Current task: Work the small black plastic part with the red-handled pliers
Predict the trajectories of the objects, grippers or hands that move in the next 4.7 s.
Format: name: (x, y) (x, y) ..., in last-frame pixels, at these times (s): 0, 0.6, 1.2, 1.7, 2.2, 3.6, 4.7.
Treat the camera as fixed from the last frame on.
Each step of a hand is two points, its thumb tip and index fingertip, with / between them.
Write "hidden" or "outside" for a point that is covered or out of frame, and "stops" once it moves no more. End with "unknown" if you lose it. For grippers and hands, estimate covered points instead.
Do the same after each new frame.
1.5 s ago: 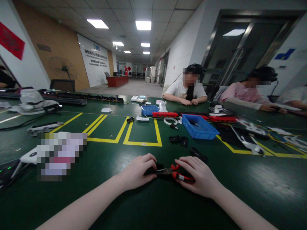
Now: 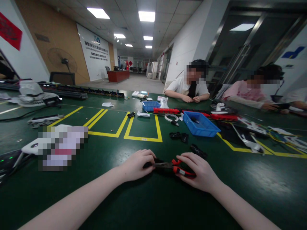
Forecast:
right hand: (179, 171)/(176, 157) (179, 170)/(176, 156) (186, 168)/(178, 157) (189, 168)/(178, 156) (187, 169)/(177, 157) stops

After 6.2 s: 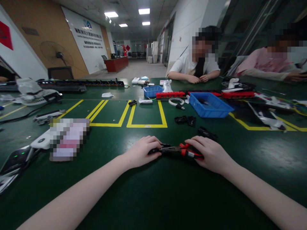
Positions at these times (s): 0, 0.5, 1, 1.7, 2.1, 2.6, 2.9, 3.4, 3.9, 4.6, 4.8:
right hand: (196, 153)/(186, 142) (197, 153)/(186, 142) (196, 154)/(185, 142) (195, 152)/(185, 141) (195, 150)/(184, 138) (191, 151)/(183, 140) (187, 153)/(183, 139) stops

